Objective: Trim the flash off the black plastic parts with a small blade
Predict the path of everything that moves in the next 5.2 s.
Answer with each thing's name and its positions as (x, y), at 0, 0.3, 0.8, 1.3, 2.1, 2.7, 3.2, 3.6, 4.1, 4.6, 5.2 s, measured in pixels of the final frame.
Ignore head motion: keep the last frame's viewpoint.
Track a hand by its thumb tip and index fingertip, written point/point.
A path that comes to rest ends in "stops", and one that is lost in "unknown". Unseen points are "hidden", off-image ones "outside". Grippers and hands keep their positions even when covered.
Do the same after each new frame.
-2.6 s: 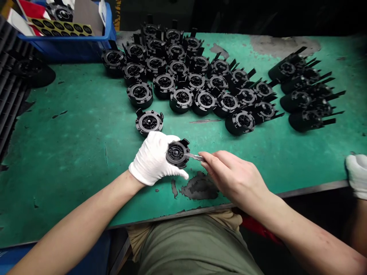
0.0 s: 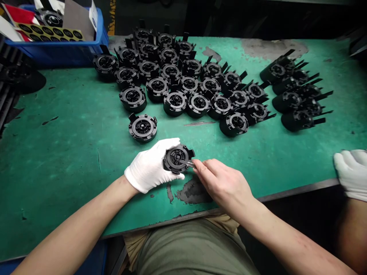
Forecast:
small metal blade: (190, 163) (197, 159) (190, 159) (190, 164) (192, 162) (193, 160) (193, 162) (192, 165) (194, 162) (190, 169) (196, 161)
left hand: (183, 176)/(178, 141) (185, 178)/(170, 147) (181, 181)/(175, 141) (182, 180)/(177, 144) (185, 179)/(171, 136) (185, 175)/(178, 142) (186, 177)/(177, 142) (186, 177)/(177, 142) (185, 176)/(175, 142) stops
right hand: (199, 169)/(196, 161) (204, 168)/(199, 158) (198, 165)/(194, 158) (198, 170)/(195, 164) (200, 168)/(199, 160) (202, 166)/(200, 161) (201, 170)/(200, 162) (199, 173)/(197, 167) (202, 169)/(199, 163) (200, 173)/(195, 167) (207, 166)/(203, 162)

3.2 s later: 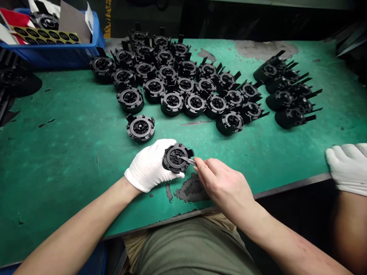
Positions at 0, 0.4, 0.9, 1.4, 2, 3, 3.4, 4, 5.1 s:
round black plastic part: (178, 158) (177, 157) (176, 157) (176, 156) (175, 156) (173, 155) (176, 157) (178, 156) (172, 165)
small metal blade: (191, 161) (190, 163) (192, 161) (188, 167) (194, 159) (176, 166) (203, 149) (211, 158) (202, 169)
left hand: (185, 175)/(175, 142) (185, 176)/(175, 142) (184, 175)/(173, 142) (184, 174)/(173, 142) (183, 174)/(172, 142) (184, 172)/(173, 143) (185, 174)/(173, 144) (187, 176)/(173, 143) (183, 183)/(173, 144)
right hand: (199, 168)/(198, 160) (197, 171)/(195, 166) (200, 168)/(197, 161) (198, 171)/(193, 165) (205, 164)/(200, 161) (186, 154)/(185, 157) (202, 149)/(202, 150) (209, 161)/(211, 161) (209, 175)/(202, 169)

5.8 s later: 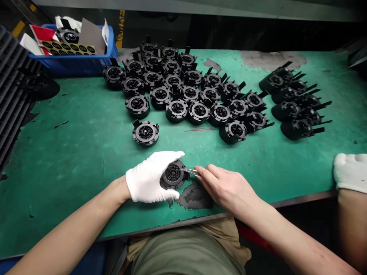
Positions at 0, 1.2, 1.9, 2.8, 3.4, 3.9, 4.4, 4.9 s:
small metal blade: (192, 171) (193, 171) (192, 171) (190, 173) (188, 168) (205, 169) (194, 168) (191, 167)
left hand: (177, 195)/(184, 154) (180, 192)/(184, 156) (179, 193)/(185, 157) (186, 196)/(180, 151) (184, 186)/(181, 155) (176, 184)/(181, 151) (179, 189)/(184, 151) (179, 188)/(185, 153)
right hand: (200, 177)/(198, 170) (206, 177)/(199, 169) (209, 172)/(197, 166) (199, 178)/(195, 169) (203, 173)/(198, 171) (209, 174)/(203, 163) (205, 171)/(198, 165) (205, 166)/(195, 161)

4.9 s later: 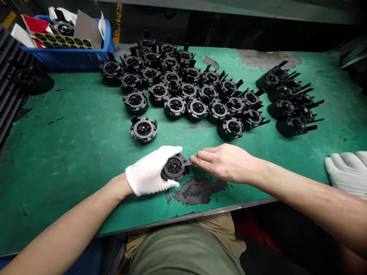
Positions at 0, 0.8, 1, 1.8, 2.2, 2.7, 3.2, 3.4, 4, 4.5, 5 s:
small metal blade: (189, 163) (189, 165) (190, 165) (190, 160) (189, 161) (188, 161) (196, 175) (193, 177) (191, 175) (191, 170) (200, 169)
left hand: (178, 185)/(183, 149) (178, 186)/(184, 150) (178, 187)/(183, 151) (182, 186)/(177, 148) (181, 181)/(178, 148) (181, 182)/(179, 150) (184, 192)/(181, 155) (182, 188)/(184, 151) (183, 190)/(185, 153) (183, 187)/(184, 153) (183, 185)/(179, 146)
right hand: (203, 162)/(193, 158) (201, 162)/(191, 161) (200, 162)/(191, 159) (200, 166)/(194, 156) (209, 167)/(192, 159) (201, 161)/(191, 157) (203, 181)/(199, 171) (203, 182)/(198, 174) (205, 181)/(201, 182) (208, 178)/(199, 176) (206, 176)/(199, 166)

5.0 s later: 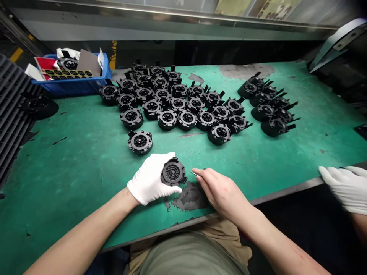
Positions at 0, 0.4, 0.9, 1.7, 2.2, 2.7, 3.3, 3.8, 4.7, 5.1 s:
small metal blade: (194, 173) (185, 188) (188, 173) (187, 175) (187, 172) (187, 171) (187, 170) (192, 165) (184, 168) (183, 165)
left hand: (180, 191)/(173, 154) (177, 183)/(169, 153) (181, 195)/(172, 167) (180, 193)/(173, 166) (179, 196)/(173, 165) (180, 196)/(175, 165) (177, 195)/(171, 168) (176, 182)/(163, 174) (176, 180)/(170, 151) (176, 181)/(170, 151)
right hand: (200, 180)/(193, 171) (196, 191)/(186, 181) (194, 178)/(191, 173) (196, 174)/(194, 175) (203, 175)/(193, 171) (200, 171)/(193, 169) (202, 174)/(194, 171) (199, 170)/(194, 164) (201, 168)/(191, 168) (199, 167)/(190, 167)

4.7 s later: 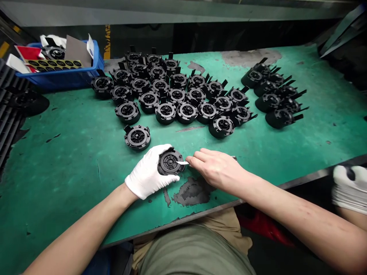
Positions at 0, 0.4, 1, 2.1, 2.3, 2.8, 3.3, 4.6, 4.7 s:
small metal blade: (184, 163) (183, 160) (196, 153) (183, 163) (185, 157) (183, 168) (180, 167) (193, 161) (191, 159)
left hand: (176, 176)/(169, 146) (176, 176)/(169, 146) (177, 176)/(169, 145) (174, 178)/(170, 148) (174, 176)/(169, 146) (182, 180)/(159, 153) (179, 173)/(164, 154) (180, 185)/(174, 149) (178, 180)/(173, 147)
right hand: (202, 163)/(192, 163) (200, 161)/(191, 162) (204, 160)/(196, 153) (195, 164)/(194, 165) (192, 161)/(188, 158) (189, 177)/(185, 164) (189, 174)/(190, 178) (199, 165)/(192, 159) (199, 164)/(190, 156)

